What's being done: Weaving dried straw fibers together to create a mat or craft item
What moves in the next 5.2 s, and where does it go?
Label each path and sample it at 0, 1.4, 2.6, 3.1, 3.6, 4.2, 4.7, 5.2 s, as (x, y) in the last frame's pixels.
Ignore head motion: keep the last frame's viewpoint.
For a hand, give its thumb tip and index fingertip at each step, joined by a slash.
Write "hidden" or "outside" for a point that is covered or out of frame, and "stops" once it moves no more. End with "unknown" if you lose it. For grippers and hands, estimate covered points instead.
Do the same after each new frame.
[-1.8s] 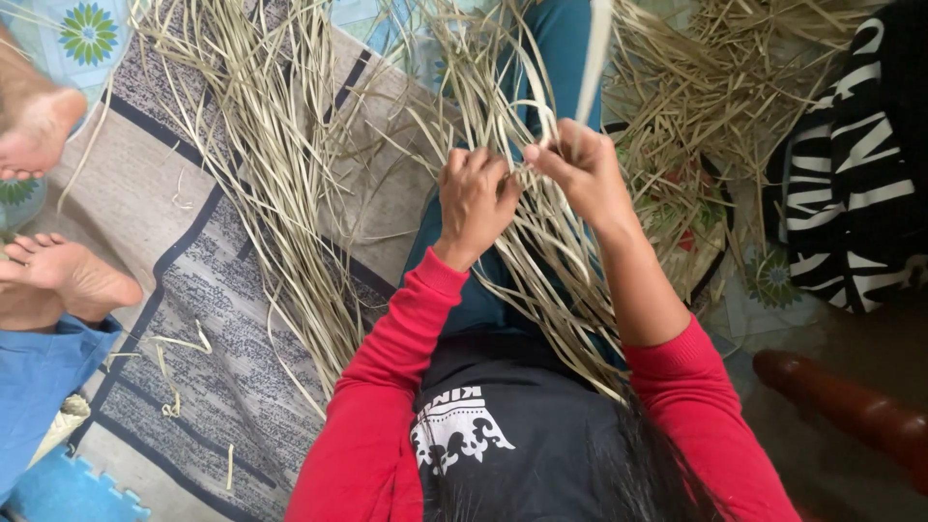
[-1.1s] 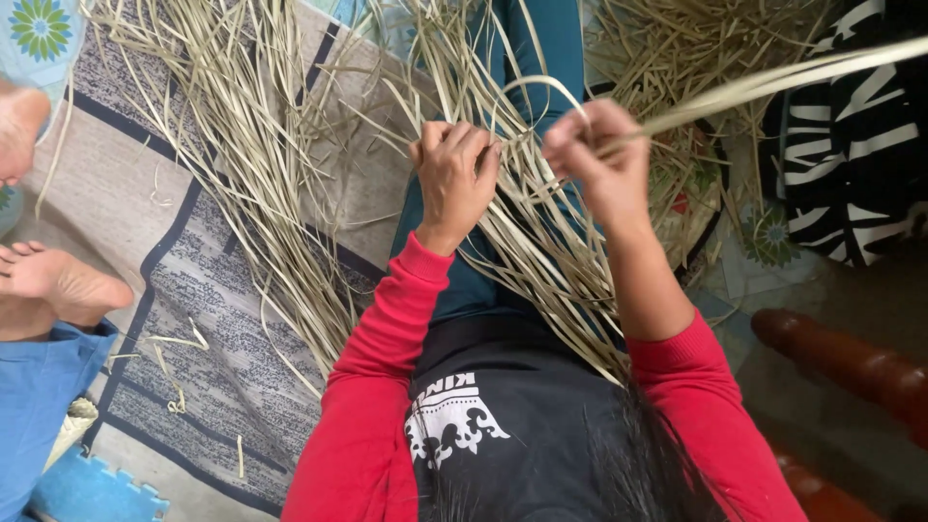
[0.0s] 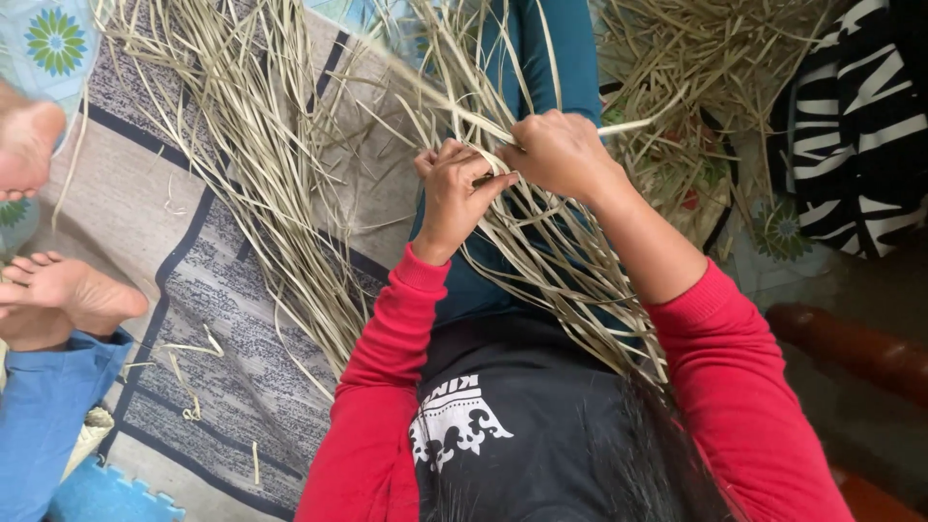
partly woven bundle of straw strips: (500, 174) (509, 173) (515, 176) stops
left hand: (522, 171)/(494, 187) (497, 152)/(489, 162) (520, 166)/(509, 169) (514, 165)/(490, 182) (510, 157)/(493, 155) (532, 177)/(509, 187) (530, 164)/(499, 184) (517, 168)/(507, 165)
right hand: (508, 152)/(534, 159) (514, 180)/(519, 172) (515, 160)/(519, 156) (523, 194)/(526, 187) (524, 184)/(528, 178) (557, 141)/(555, 124) (517, 151)/(522, 151) (531, 188)/(536, 181)

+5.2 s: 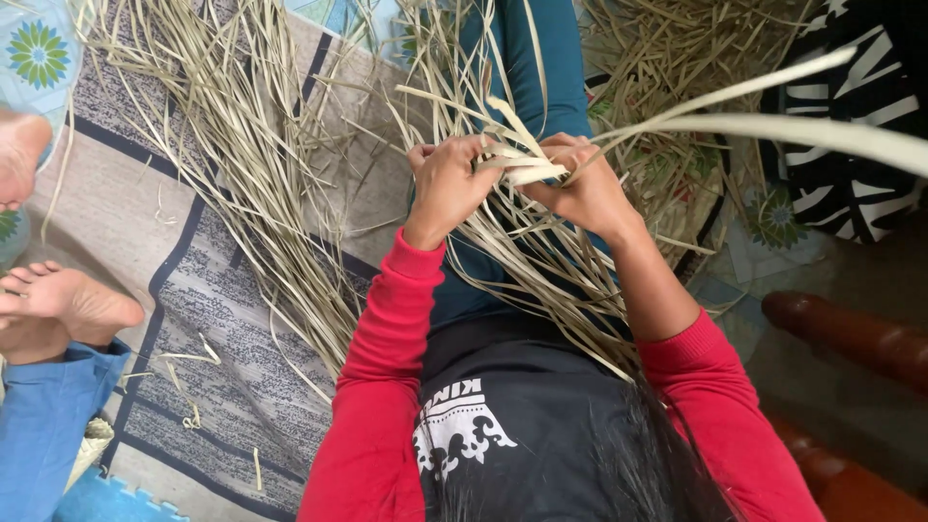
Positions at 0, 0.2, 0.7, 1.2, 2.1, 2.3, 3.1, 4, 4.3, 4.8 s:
partly woven bundle of straw strips: (508, 174) (506, 171) (509, 176) (511, 174) (528, 192) (524, 191) (533, 183) (498, 203) (491, 208) (475, 212)
left hand: (505, 162)/(495, 159) (503, 148)/(496, 156) (510, 150)/(495, 164) (526, 154)/(506, 171) (538, 173)/(514, 176) (534, 176)/(529, 177) (531, 168)/(527, 154) (458, 128)/(444, 116) (469, 201)/(447, 194) (446, 217)/(430, 196)
right hand: (520, 183)/(525, 176) (545, 160)/(550, 150) (518, 175)/(528, 177) (530, 161)/(531, 164) (531, 202)/(537, 215) (706, 43)/(738, 31) (548, 182)/(561, 164) (588, 229)/(581, 196) (538, 182)/(538, 179) (494, 188)/(535, 190)

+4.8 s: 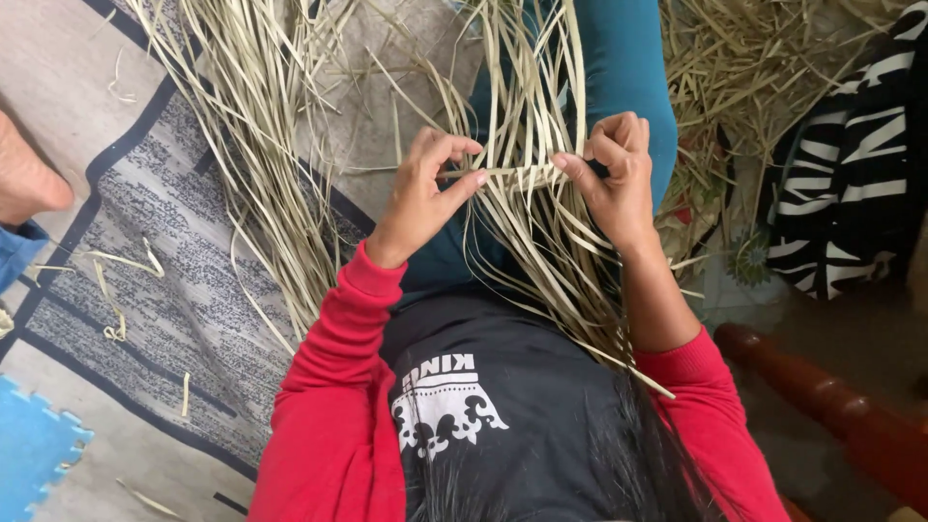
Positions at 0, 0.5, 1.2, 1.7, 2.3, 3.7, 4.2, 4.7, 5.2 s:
partly woven bundle of straw strips: (522, 177) (527, 177) (536, 173) (539, 166) (540, 165) (518, 157) (526, 159) (534, 153) (533, 151)
left hand: (489, 174)/(477, 145) (513, 183)/(509, 161) (518, 159)/(510, 158) (525, 163)/(516, 161) (523, 166)/(508, 167) (485, 161)/(486, 150) (493, 151)/(494, 155) stops
right hand: (552, 156)/(592, 170) (543, 167)/(588, 177) (556, 154)/(599, 167) (510, 185)/(534, 193) (618, 103)/(609, 124) (493, 126)/(506, 132) (527, 111)/(539, 125) (489, 185)/(504, 191) (529, 169)/(539, 161)

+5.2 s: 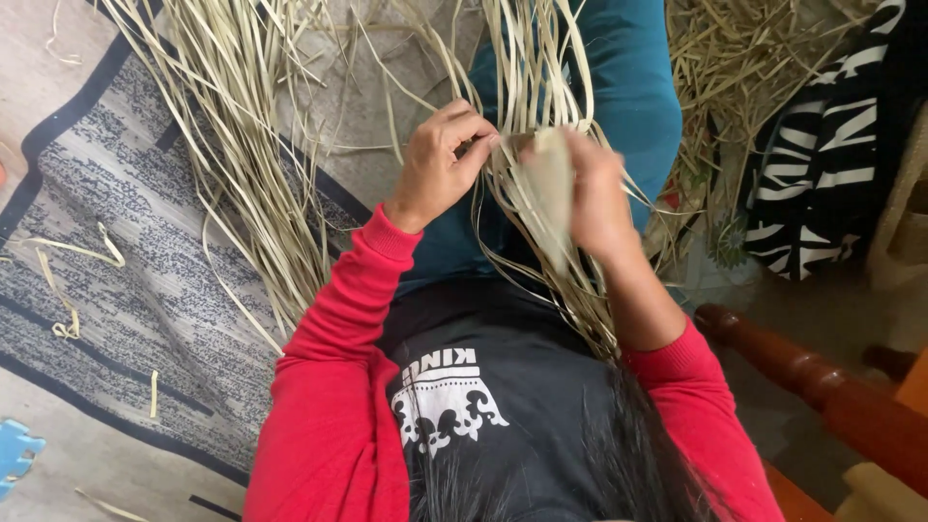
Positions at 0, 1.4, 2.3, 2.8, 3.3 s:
right hand: (531, 161)/(541, 153) (501, 177)/(512, 178) (523, 162)/(534, 169) (533, 155)/(529, 154) (522, 164)/(515, 144)

